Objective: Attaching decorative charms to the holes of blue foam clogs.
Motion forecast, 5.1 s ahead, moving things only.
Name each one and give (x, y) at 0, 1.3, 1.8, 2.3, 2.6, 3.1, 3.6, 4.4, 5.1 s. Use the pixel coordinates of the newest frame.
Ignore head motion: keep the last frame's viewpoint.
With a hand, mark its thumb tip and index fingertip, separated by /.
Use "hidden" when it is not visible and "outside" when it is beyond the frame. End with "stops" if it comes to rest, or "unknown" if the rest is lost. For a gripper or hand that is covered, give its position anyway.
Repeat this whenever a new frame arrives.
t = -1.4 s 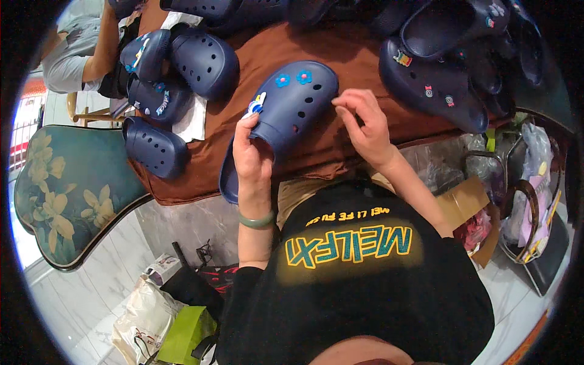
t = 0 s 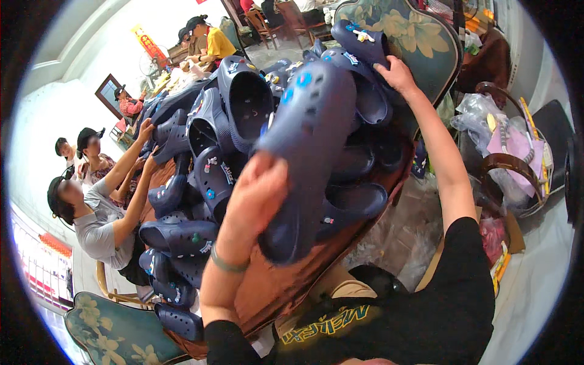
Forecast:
navy foam clog with charms: (306, 155) (299, 68) stops
navy foam clog with charms: (362, 44) (367, 63) (255, 271) (265, 288) (260, 293) (259, 289) (262, 291) (253, 289) (254, 292)
white cartoon character charm: (363, 36) (377, 56) (233, 267) (248, 279) (247, 276) (251, 254) (246, 253) (264, 245) hidden
blue flower charm: hidden (346, 34) (242, 244) hidden hidden hidden hidden (251, 265) (255, 253)
blue flower charm: hidden (351, 14) (256, 239) (281, 278) (281, 278) (282, 278) (284, 279) (264, 270) (265, 274)
pink and blue lollipop charm: hidden hidden (268, 254) (278, 285) (274, 281) (278, 284) (280, 285) (265, 281) (266, 284)
left hand: (283, 164)/(291, 139) (370, 121)/(336, 89) (251, 295)/(235, 259) (248, 294)/(248, 296) (261, 278)/(267, 271) (265, 287)/(271, 272) (266, 282)/(271, 275) (250, 290)/(255, 273) (254, 291)/(257, 284)
right hand: (378, 66)/(388, 62) (386, 118)/(391, 103) (284, 302)/(281, 296) (260, 283)/(251, 279) (251, 268)/(253, 268) (252, 246)/(254, 253) (250, 250)/(252, 253) (269, 238)/(267, 232) (253, 260)/(255, 258)

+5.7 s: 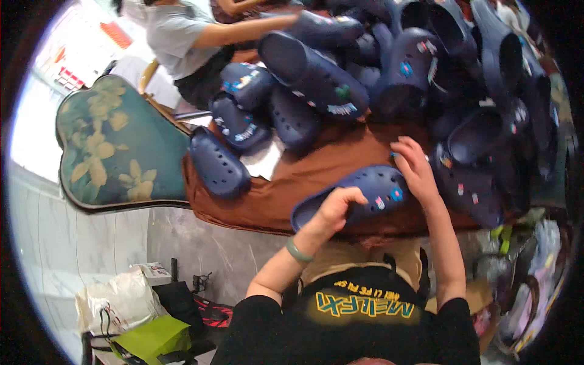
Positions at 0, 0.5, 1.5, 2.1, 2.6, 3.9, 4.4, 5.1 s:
navy foam clog with charms: (354, 197) (349, 197) (356, 193) (355, 195) (342, 195) (321, 202) (318, 203) (334, 190)
white cartoon character charm: hidden (418, 153) (418, 153) (418, 153) (418, 153) (339, 186) (331, 188) (321, 175)
blue flower charm: (397, 194) (392, 191) hidden (422, 165) stops
pink and blue lollipop charm: (380, 203) (376, 199) (376, 196) (372, 200) hidden hidden hidden (394, 179)
left hand: (361, 199)/(370, 194) (356, 196)/(369, 187) (358, 189)/(367, 181) (351, 192)/(355, 191) (334, 192)/(341, 189) (345, 220)/(350, 196) (343, 220)/(350, 198) (324, 201)/(331, 186)
right hand: (395, 163)/(392, 150) (391, 197)/(388, 183) (402, 156)/(400, 150) (365, 209)/(366, 194) (400, 165)/(399, 158) (349, 187)/(347, 178) (348, 196)/(340, 187) (459, 360)/(437, 350)

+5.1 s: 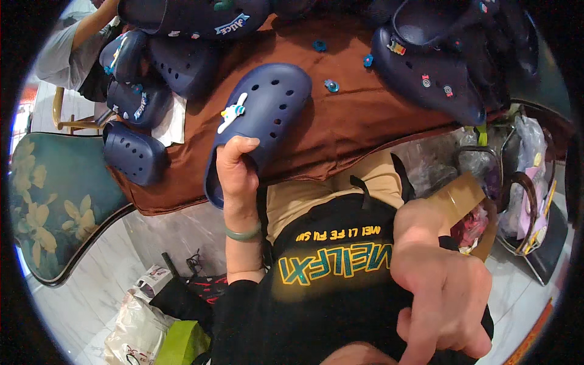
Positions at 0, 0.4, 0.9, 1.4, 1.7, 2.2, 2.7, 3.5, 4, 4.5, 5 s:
navy foam clog with charms: (258, 123) (259, 125) (260, 124) (256, 130) (251, 130) (252, 132) (250, 132) (252, 130) (254, 127) stops
blue flower charm: (319, 46) (319, 46) (319, 46) (319, 46) (319, 46) (319, 46) (319, 46) (325, 42) (329, 40) (292, 127) (280, 116)
pink and blue lollipop charm: (331, 86) (331, 86) (331, 86) (330, 78) (283, 89) (285, 91) (283, 89) (282, 88) (280, 82) stops
left hand: (249, 143)/(254, 120) (247, 142)/(251, 116) (253, 142)/(256, 114) (265, 148)/(264, 110) (268, 147)/(267, 111) (272, 151)/(273, 118) (274, 153)/(273, 112) (275, 154)/(274, 118) (263, 140)/(265, 113) (259, 132)/(265, 115) (276, 123)/(274, 115)
right hand: (467, 364)/(442, 340) (469, 361)/(437, 345) (348, 82)/(351, 73) (328, 83)/(332, 76) (291, 92)/(291, 83) (302, 106)/(290, 94) (295, 86)/(294, 82) (300, 72)/(299, 62) (324, 48)/(321, 37) (296, 131)/(292, 120) (283, 125)/(289, 116)

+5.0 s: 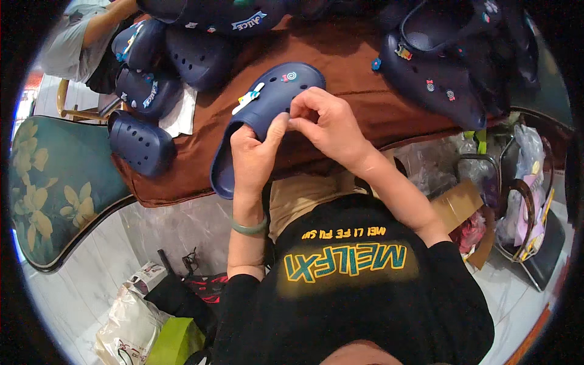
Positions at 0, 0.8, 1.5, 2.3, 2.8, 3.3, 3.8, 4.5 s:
blue flower charm: (289, 113) hidden hidden (282, 123) (283, 127) (282, 119) (290, 132) (281, 120)
blue flower charm: (376, 64) (376, 64) (355, 77) (292, 98) (294, 102) (294, 96) (305, 103) (293, 96)
pink and blue lollipop charm: (289, 77) (289, 78) (295, 81) (293, 78) (293, 82) (292, 77) (302, 84) (291, 78)
left hand: (286, 119)/(283, 112) (283, 118)/(274, 107) (291, 120)/(282, 105) (293, 125)/(286, 112) (292, 129)/(285, 117) (291, 123)/(286, 104) (299, 139)/(290, 99) (288, 125)/(285, 95)
right hand: (292, 122)/(298, 114) (326, 112)/(320, 98) (361, 84)/(358, 74) (314, 109)/(304, 95) (320, 124)/(302, 101) (308, 106)/(300, 91) (312, 111)/(296, 64) (308, 102)/(306, 95)

